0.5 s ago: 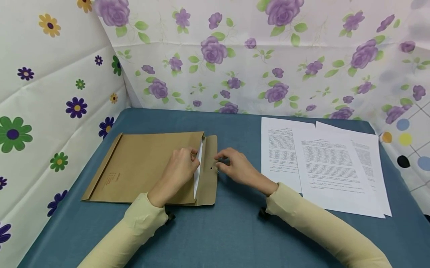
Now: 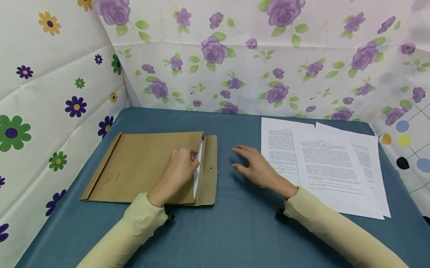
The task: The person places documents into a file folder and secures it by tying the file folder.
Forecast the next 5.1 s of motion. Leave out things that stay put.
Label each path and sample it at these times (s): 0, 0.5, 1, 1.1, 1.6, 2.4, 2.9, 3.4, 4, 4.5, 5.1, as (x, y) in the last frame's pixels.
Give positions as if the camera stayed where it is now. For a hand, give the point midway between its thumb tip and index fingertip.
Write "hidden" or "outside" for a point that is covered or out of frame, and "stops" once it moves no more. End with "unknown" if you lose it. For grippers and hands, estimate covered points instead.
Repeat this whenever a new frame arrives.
right hand: (230, 157) (250, 153) (273, 150) (278, 149) (301, 146) (317, 142) (313, 132) (310, 135) (310, 139) (312, 140) (323, 138)

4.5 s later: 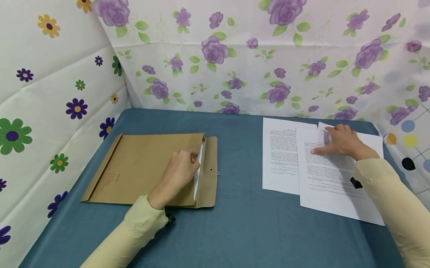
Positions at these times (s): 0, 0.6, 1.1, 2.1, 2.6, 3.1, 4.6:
white printed sheet: (333, 170) (334, 172) (337, 172) (351, 154) (354, 140) (346, 132) (285, 144)
right hand: (314, 140) (326, 138) (340, 138) (379, 126) (386, 120) (380, 119) (318, 138)

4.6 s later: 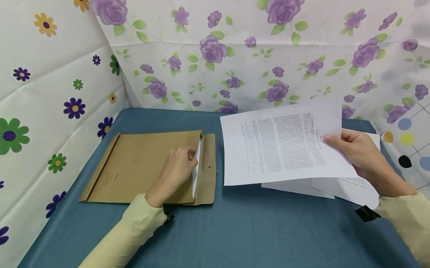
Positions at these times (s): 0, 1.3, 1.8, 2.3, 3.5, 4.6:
white printed sheet: (284, 143) (256, 152) (251, 159) (251, 159) (238, 166) (213, 167)
right hand: (316, 137) (286, 147) (282, 152) (282, 153) (268, 160) (250, 170)

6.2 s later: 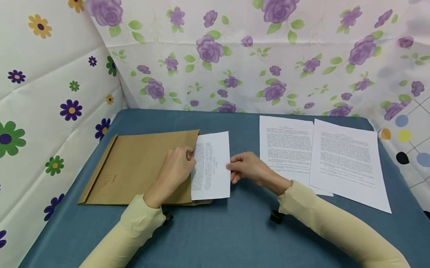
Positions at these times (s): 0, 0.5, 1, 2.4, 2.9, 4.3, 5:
white printed sheet: (206, 167) (203, 168) (202, 168) (195, 168) (194, 168) (194, 171) (194, 171)
right hand: (223, 167) (213, 168) (207, 169) (192, 170) (191, 169) (210, 162) (226, 154)

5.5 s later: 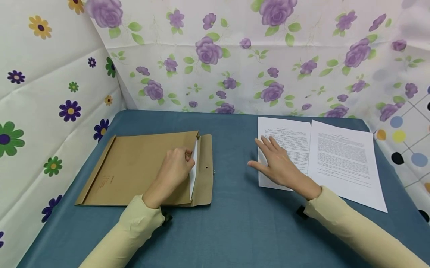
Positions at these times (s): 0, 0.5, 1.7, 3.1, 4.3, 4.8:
right hand: (249, 151) (276, 148) (327, 136) (331, 134) (357, 137) (363, 133)

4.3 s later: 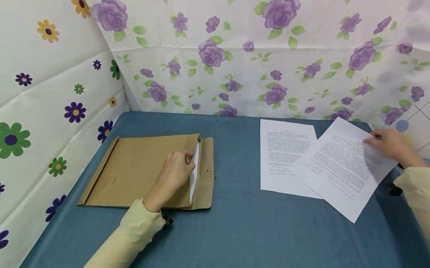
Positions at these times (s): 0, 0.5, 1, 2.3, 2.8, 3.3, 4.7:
white printed sheet: (344, 165) (347, 160) (350, 158) (323, 135) (303, 127) (286, 136) (249, 157)
right hand: (362, 140) (368, 136) (371, 133) (355, 123) (335, 128) (320, 135) (280, 149)

